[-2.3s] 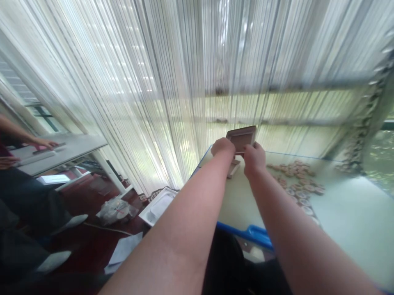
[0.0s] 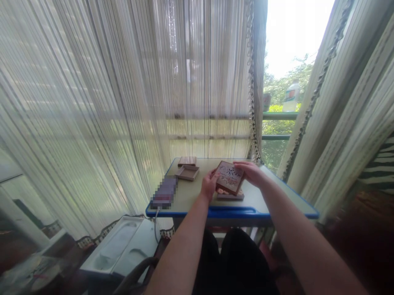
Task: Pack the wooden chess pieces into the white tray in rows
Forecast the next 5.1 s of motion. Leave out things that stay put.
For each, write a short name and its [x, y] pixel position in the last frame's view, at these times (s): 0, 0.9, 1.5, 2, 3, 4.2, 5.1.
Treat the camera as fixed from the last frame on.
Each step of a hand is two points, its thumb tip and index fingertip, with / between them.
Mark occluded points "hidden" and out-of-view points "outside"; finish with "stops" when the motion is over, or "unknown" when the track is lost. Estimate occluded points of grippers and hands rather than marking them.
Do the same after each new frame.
printed chess box lid: [229, 177] [230, 184] [229, 188] [228, 189] [261, 185] [250, 159] [250, 158]
left hand: [218, 172]/[218, 170] [218, 182]/[217, 180] [220, 182]/[218, 182] [219, 184]/[219, 182] [258, 187]/[253, 179] [245, 161]/[242, 158] [247, 156]/[245, 154]
right hand: [236, 166]/[233, 163] [237, 179]/[233, 179] [235, 183]/[233, 178] [236, 184]/[232, 179] [267, 184]/[261, 183] [262, 166]/[258, 161] [262, 165]/[260, 166]

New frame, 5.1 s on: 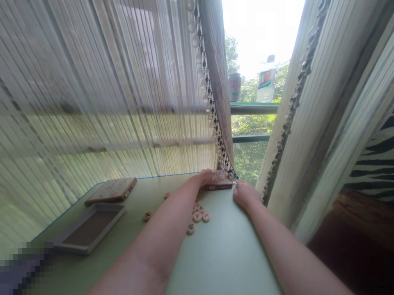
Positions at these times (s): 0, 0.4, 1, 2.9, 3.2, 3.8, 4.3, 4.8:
empty white tray: [92, 228] [92, 228] [92, 228] [92, 228] [92, 228] [92, 228] [72, 244] [89, 253]
left hand: [216, 173]/[215, 169] [176, 167]/[182, 171] [170, 211]/[172, 198] [151, 201]/[152, 210] [159, 210]/[159, 212] [141, 205]/[139, 208] [127, 231]/[124, 214] [127, 225]/[124, 219]
right hand: [237, 188]/[235, 188] [243, 189]/[237, 183] [200, 174]/[201, 172] [182, 185]/[184, 180] [186, 193]/[184, 191] [163, 204]/[175, 185] [180, 224]/[187, 212] [175, 221]/[178, 216]

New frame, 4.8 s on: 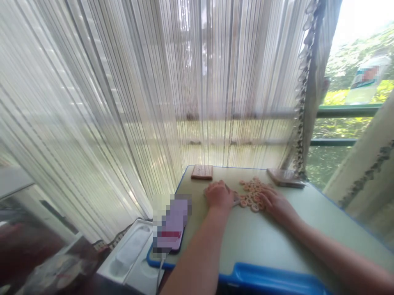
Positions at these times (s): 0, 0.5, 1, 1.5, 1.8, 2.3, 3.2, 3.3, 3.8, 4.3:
empty white tray: [222, 197] [234, 206] [243, 219] [249, 230] stops
left hand: [230, 190]/[223, 186] [216, 191]/[218, 184] [220, 198]/[223, 195] [222, 198]/[223, 197] [219, 191]/[217, 189] [222, 190]/[220, 192] [227, 191]/[225, 196] [227, 191]/[225, 195] [231, 196]/[226, 199] [232, 207]/[235, 206]
right hand: [261, 196]/[258, 194] [272, 196]/[268, 194] [264, 209]/[259, 201] [261, 210]/[257, 207] [263, 211]/[258, 206] [262, 214]/[258, 209] [263, 208]/[261, 209] [264, 206]/[261, 209] [264, 206]/[262, 209] [266, 198]/[263, 203]

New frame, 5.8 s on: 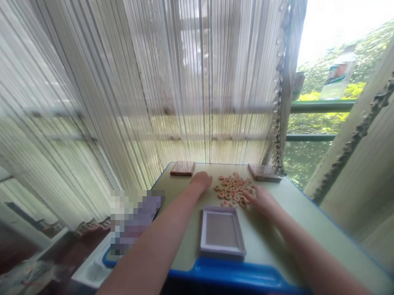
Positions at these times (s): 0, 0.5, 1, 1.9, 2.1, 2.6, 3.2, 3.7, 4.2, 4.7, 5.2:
left hand: [210, 177]/[208, 181] [235, 177]/[237, 174] [237, 176]/[240, 177] [230, 174]/[238, 171] [226, 177]/[232, 174] [228, 177]/[231, 174] [230, 177]/[231, 175] [228, 176]/[229, 175] stops
right hand: [245, 192]/[249, 189] [244, 184]/[245, 178] [248, 184]/[244, 181] [251, 184]/[248, 180] [254, 185]/[253, 185] [257, 186]/[254, 186] [250, 184]/[250, 183] [239, 193]/[234, 189] [243, 188]/[238, 181] [238, 195]/[232, 190] [253, 188]/[245, 186]

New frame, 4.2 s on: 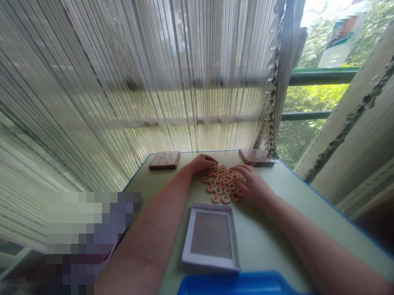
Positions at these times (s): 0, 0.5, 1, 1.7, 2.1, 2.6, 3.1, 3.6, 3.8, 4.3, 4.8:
empty white tray: [211, 236] [211, 236] [211, 236] [211, 236] [211, 236] [211, 236] [214, 240] [212, 219] [211, 226] [214, 248] [216, 240]
round wooden chess piece: hidden hidden hidden hidden hidden hidden [224, 195] [226, 200] [222, 200] [206, 235] hidden
left hand: [217, 165]/[218, 164] [216, 165]/[218, 163] [216, 164]/[217, 163] [210, 158]/[211, 160] [197, 162]/[198, 166] [189, 173]/[189, 177] [200, 211]/[201, 208] [186, 208]/[194, 205] [192, 207]/[199, 203] [195, 223]/[198, 214] [198, 213]/[195, 214]
right hand: [235, 180]/[229, 172] [230, 190]/[222, 184] [246, 178]/[237, 176] [220, 193]/[215, 189] [221, 193]/[217, 189] [221, 189]/[222, 193] [224, 193]/[223, 196] [225, 201]/[223, 200] [226, 199]/[224, 198] [208, 237]/[203, 234] [208, 221]/[200, 214]

